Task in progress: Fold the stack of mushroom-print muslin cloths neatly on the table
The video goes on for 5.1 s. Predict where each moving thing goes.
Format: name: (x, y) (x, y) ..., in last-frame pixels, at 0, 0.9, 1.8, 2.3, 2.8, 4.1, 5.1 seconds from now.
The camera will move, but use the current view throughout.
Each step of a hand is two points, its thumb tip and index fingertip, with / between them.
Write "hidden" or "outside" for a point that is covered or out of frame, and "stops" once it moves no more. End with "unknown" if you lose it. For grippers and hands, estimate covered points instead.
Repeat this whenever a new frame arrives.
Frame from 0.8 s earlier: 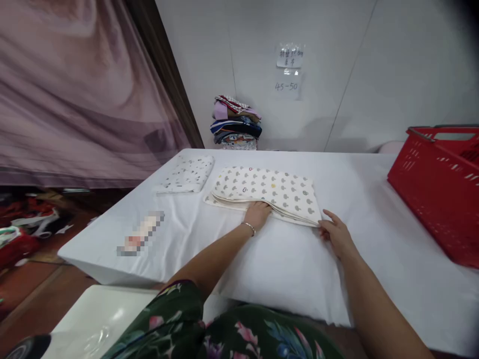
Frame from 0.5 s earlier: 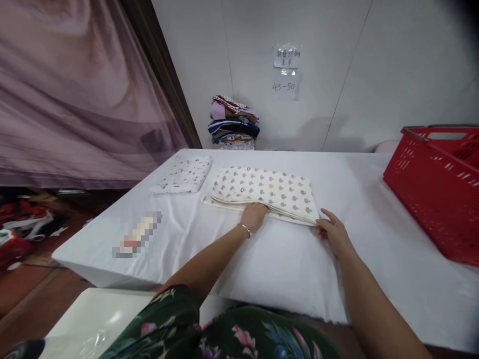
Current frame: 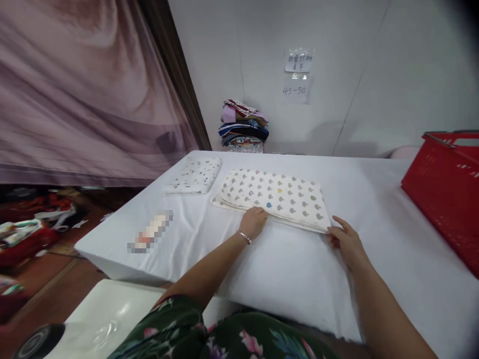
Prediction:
left hand: (266, 217)/(269, 217) (220, 202)/(225, 200) (226, 199)/(221, 206) (222, 201)/(219, 206) (228, 200)/(223, 207) (222, 204)/(221, 205) unknown

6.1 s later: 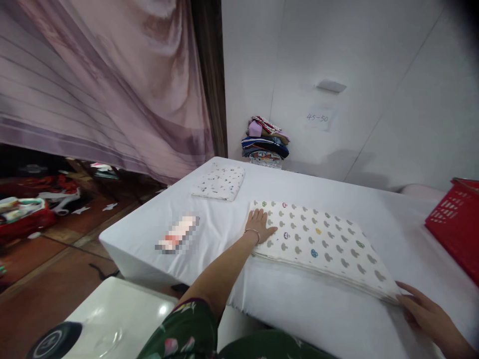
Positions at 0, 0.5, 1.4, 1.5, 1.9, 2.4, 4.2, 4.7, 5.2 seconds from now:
cream mushroom-print muslin cloth: (314, 241) (306, 237) (305, 238) (304, 238) (302, 238) (303, 237) (300, 239) (302, 238) (303, 228)
left hand: (276, 228)/(266, 213) (282, 216)/(274, 204) (276, 218)/(269, 206) stops

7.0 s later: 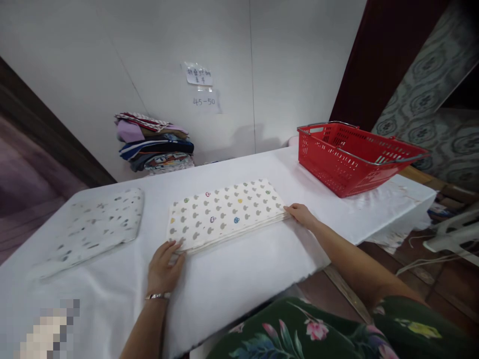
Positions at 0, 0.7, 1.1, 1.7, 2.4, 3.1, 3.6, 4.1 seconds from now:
left hand: (183, 252)/(181, 245) (178, 251)/(174, 258) (178, 253)/(177, 257) (167, 250)/(172, 254) (175, 247)/(171, 255) (172, 248)/(170, 255) (174, 245)/(169, 254) (184, 237)/(173, 232)

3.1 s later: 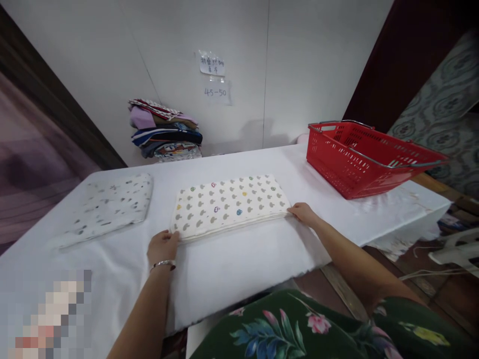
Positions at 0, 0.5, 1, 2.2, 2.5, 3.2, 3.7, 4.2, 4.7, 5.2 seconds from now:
left hand: (176, 232)/(174, 238) (178, 229)/(174, 237) (189, 223)/(178, 217) (220, 230)/(220, 228) (217, 230)/(219, 231) (201, 239)/(204, 236) (191, 243)/(192, 234) (190, 238)/(193, 236) (188, 243)/(190, 239) (185, 241)/(188, 240)
right hand: (288, 208)/(292, 212) (288, 209)/(290, 212) (275, 207)/(275, 199) (241, 222)/(239, 222) (242, 224)/(239, 225) (246, 228)/(239, 227) (242, 229)/(239, 227) stops

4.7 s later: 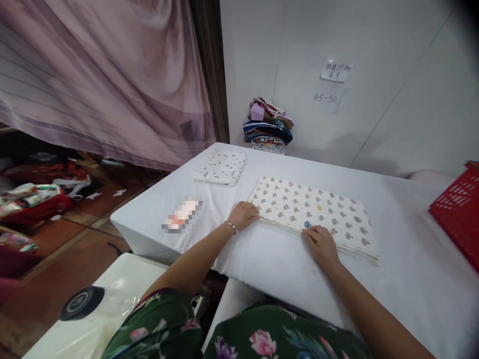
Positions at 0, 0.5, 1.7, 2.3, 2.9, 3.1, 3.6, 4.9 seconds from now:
cream mushroom-print muslin cloth: (310, 212) (309, 211) (301, 206) (303, 208) (302, 209) (300, 209) (297, 208) (304, 211)
left hand: (257, 217)/(259, 214) (256, 214)/(258, 214) (276, 212)/(270, 199) (272, 199)/(263, 190) (281, 192)/(274, 183) (286, 188)/(281, 180) (282, 186)/(274, 178) (281, 188)/(274, 179)
right hand: (306, 234)/(302, 232) (306, 234)/(301, 232) (343, 230)/(348, 223) (335, 211)/(341, 202) (329, 203)/(335, 197) (317, 195)/(322, 188) (324, 195)/(327, 190) (284, 188)/(287, 180)

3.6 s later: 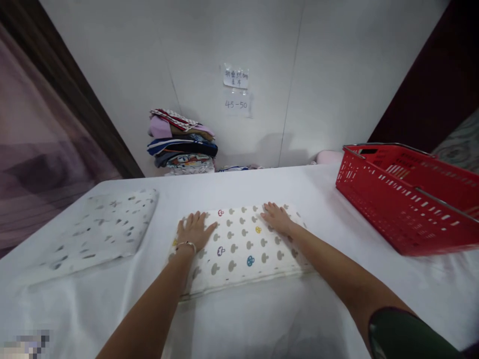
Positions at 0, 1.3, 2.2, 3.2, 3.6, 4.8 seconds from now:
cream mushroom-print muslin cloth: (242, 242) (249, 243) (253, 246) (242, 245) stops
left hand: (215, 224)/(204, 214) (215, 225)/(205, 215) (176, 280)/(169, 265) (174, 285)/(168, 295) (174, 285)/(167, 293) (177, 279)/(163, 270)
right hand: (263, 215)/(266, 205) (216, 227)/(220, 211) (332, 271)/(325, 261) (326, 255)/(319, 253) (326, 252)/(327, 264) (317, 260)/(324, 268)

